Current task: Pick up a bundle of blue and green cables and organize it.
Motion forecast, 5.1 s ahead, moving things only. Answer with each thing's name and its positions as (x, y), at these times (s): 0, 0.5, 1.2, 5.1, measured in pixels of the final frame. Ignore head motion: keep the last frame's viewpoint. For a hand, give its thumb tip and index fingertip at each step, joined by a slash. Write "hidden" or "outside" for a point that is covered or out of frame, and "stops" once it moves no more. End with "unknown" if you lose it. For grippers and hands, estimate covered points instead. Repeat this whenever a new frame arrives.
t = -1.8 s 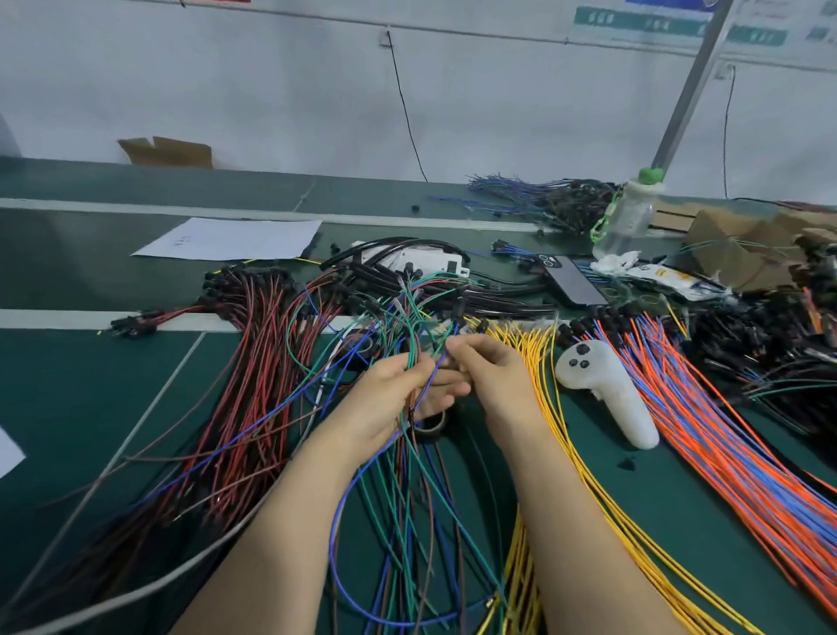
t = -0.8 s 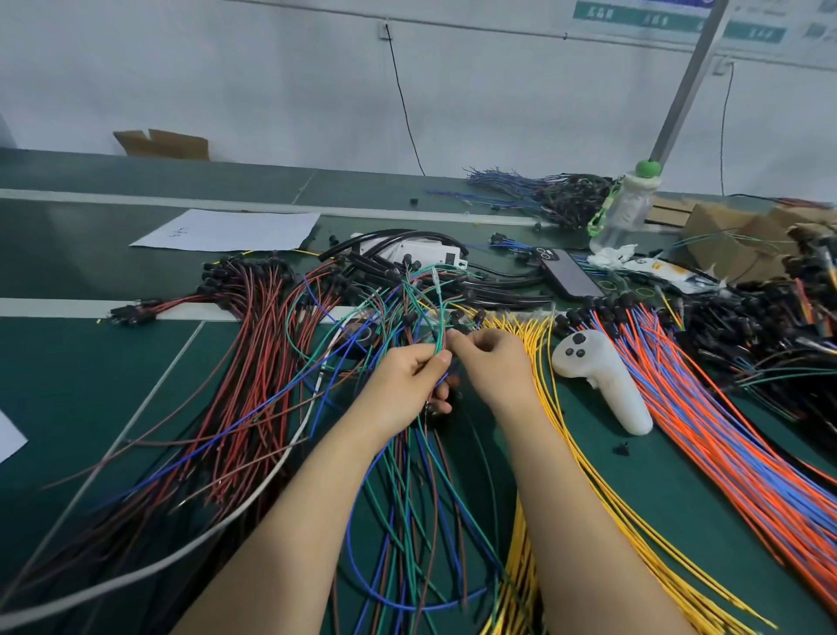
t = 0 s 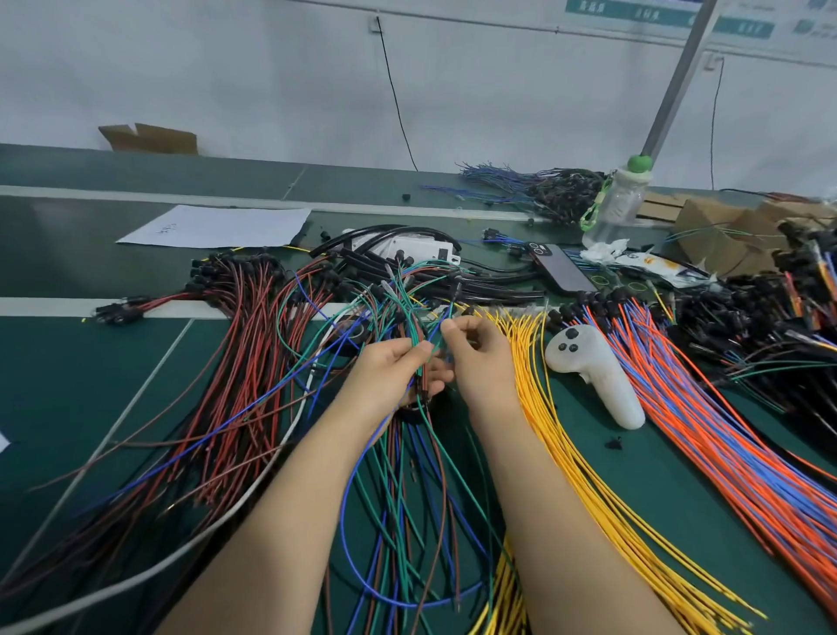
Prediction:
bundle of multicolored wires: (418, 382) (423, 384) (420, 384) (274, 245)
left hand: (430, 341)/(444, 353) (436, 346)/(457, 360) (435, 352)/(449, 323) (258, 144)/(278, 143)
right hand: (446, 323)/(450, 329) (439, 328)/(440, 339) (430, 320)/(443, 340) (356, 120)/(353, 123)

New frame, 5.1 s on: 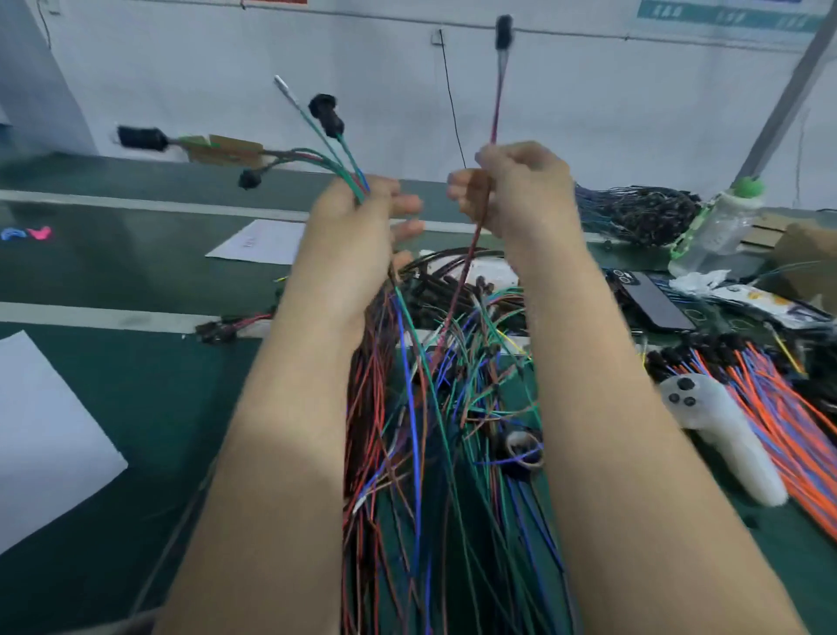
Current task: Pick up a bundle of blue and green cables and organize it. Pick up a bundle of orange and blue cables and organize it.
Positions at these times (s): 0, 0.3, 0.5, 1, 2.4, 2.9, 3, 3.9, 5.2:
bundle of multicolored wires: (396, 288) (525, 263) (526, 311) (527, 416) (729, 327) (737, 426) (734, 425) (659, 348) (699, 366)
left hand: (390, 185)/(414, 185) (523, 136)/(561, 168) unknown
right hand: (478, 155)/(475, 157) (561, 137)/(523, 156) unknown

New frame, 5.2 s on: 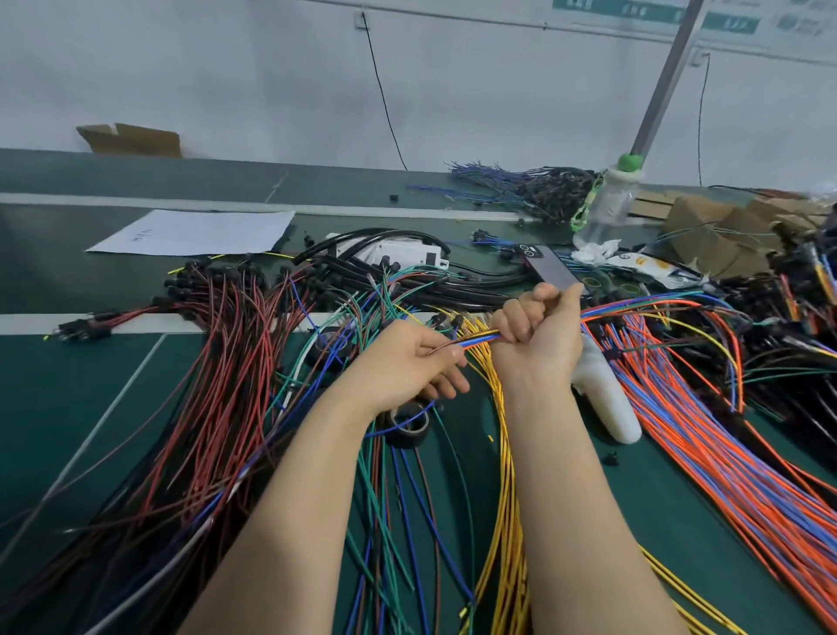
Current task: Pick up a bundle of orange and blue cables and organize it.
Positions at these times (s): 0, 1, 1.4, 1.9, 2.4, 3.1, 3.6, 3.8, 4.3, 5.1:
bundle of multicolored wires: (556, 321) (548, 308) (577, 304) (584, 315) (582, 312) (591, 324) (588, 322) (585, 324) (575, 316) (564, 325)
left hand: (458, 349)/(466, 369) (423, 302)/(457, 309) (452, 319)/(466, 327) (447, 316)/(464, 316) (450, 306)/(482, 307) (461, 315)/(482, 317) (451, 307)/(478, 311) (454, 309)/(475, 301) (457, 316)/(465, 320) (454, 320)/(472, 309)
right hand: (575, 280)/(540, 295) (506, 265)/(488, 287) (558, 268)/(529, 284) (566, 281)/(548, 290) (551, 274)/(542, 284) (575, 286)/(559, 294) (562, 284)/(552, 294) (554, 284)/(547, 292) (553, 280)/(531, 292) (523, 281)/(518, 292)

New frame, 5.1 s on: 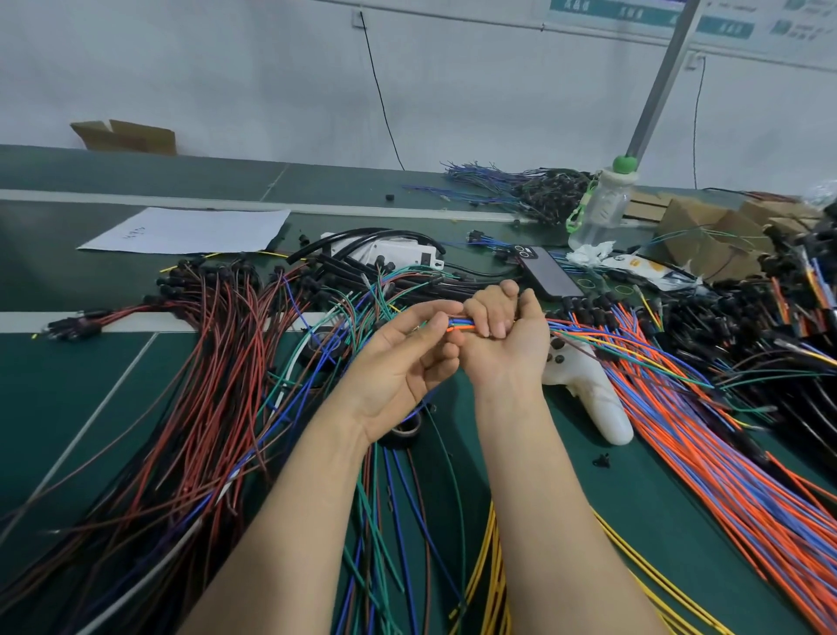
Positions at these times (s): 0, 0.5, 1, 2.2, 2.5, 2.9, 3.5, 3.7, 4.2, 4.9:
bundle of multicolored wires: (556, 326) (556, 327) (556, 326) (614, 306) (616, 308) (566, 297) (535, 306) (541, 311) (591, 308) (595, 311)
black sleeve tube: hidden hidden hidden (462, 295) (502, 166) (364, 314) (347, 304) (356, 315) (333, 319) (339, 332)
left hand: (446, 321)/(464, 310) (449, 329)/(464, 315) (443, 319)/(462, 311) (441, 311)/(436, 298) (483, 180)/(486, 187) (444, 286)/(425, 324) (448, 290)/(458, 302) (434, 300)/(438, 297) (450, 305)/(458, 307) (461, 304)/(471, 310)
right hand: (516, 282)/(511, 293) (519, 284)/(511, 295) (517, 282)/(510, 294) (597, 281)/(557, 296) (602, 282)/(561, 295) (505, 265)/(485, 293) (451, 282)/(446, 297) (453, 294)/(462, 316) (565, 278)/(553, 293) (574, 273)/(561, 287)

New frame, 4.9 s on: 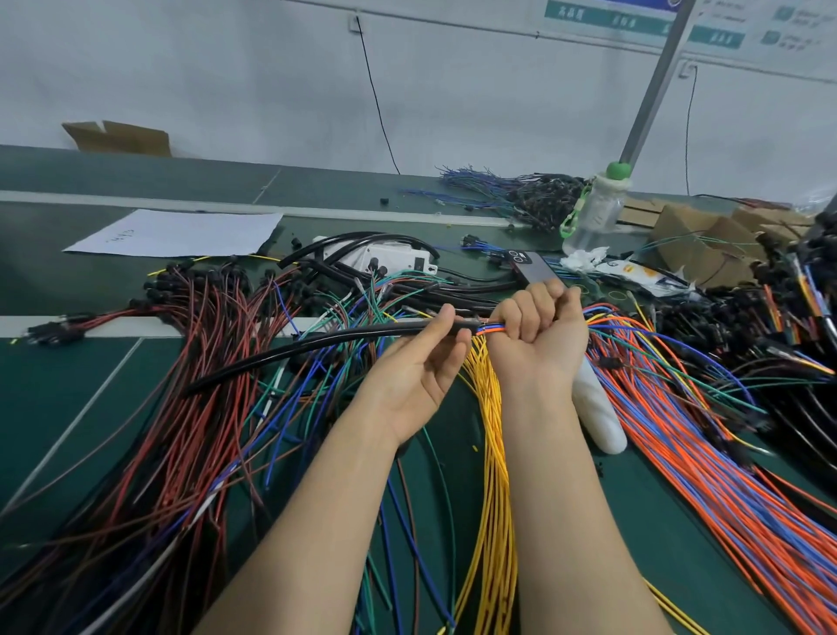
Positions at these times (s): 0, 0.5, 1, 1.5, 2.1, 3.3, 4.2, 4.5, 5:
black sleeve tube: (327, 339) (324, 351) (338, 353) (320, 370) (305, 375) (287, 375) (272, 354) (288, 376) (275, 357)
left hand: (453, 311)/(462, 317) (464, 330)/(476, 324) (468, 333)/(472, 336) (462, 324)/(470, 316) (455, 318)/(459, 305) (456, 320)/(457, 305) (458, 310)/(457, 298) (462, 317)/(465, 303) (463, 322)/(463, 308)
right hand: (567, 280)/(554, 294) (578, 290)/(561, 300) (579, 281)/(557, 291) (591, 282)/(558, 294) (576, 293)/(553, 299) (564, 293)/(545, 299) (546, 269)/(532, 286) (568, 275)/(536, 288) (567, 274)/(530, 283)

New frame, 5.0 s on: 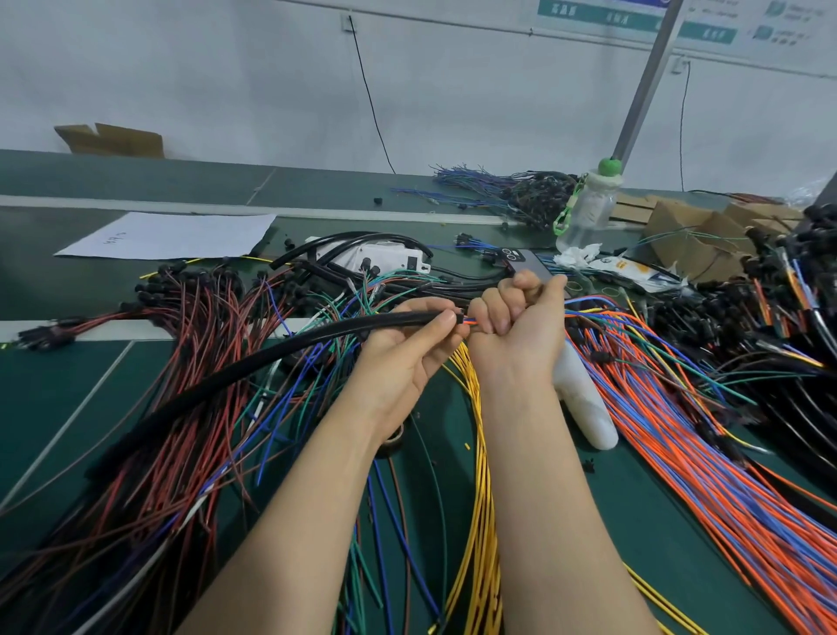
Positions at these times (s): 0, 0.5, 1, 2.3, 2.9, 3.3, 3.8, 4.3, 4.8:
bundle of multicolored wires: (573, 308) (571, 308) (559, 310) (537, 332) (531, 328) (505, 325) (471, 302) (495, 317) (477, 312)
black sleeve tube: (264, 357) (268, 346) (271, 362) (245, 373) (267, 367) (235, 362) (228, 377) (252, 366) (247, 379)
left hand: (452, 320)/(453, 306) (457, 321)/(459, 314) (453, 313)/(456, 304) (424, 310)/(428, 306) (441, 320)/(443, 313) (406, 308)/(407, 305) (393, 293)/(395, 295) (417, 300)/(425, 298) (412, 299)/(417, 293)
right hand: (556, 271)/(518, 280) (558, 271)/(517, 281) (547, 275)/(489, 286) (526, 282)/(507, 305) (496, 283)/(476, 316) (529, 283)/(500, 318) (508, 267)/(482, 285) (463, 269)/(441, 291) (502, 277)/(474, 302)

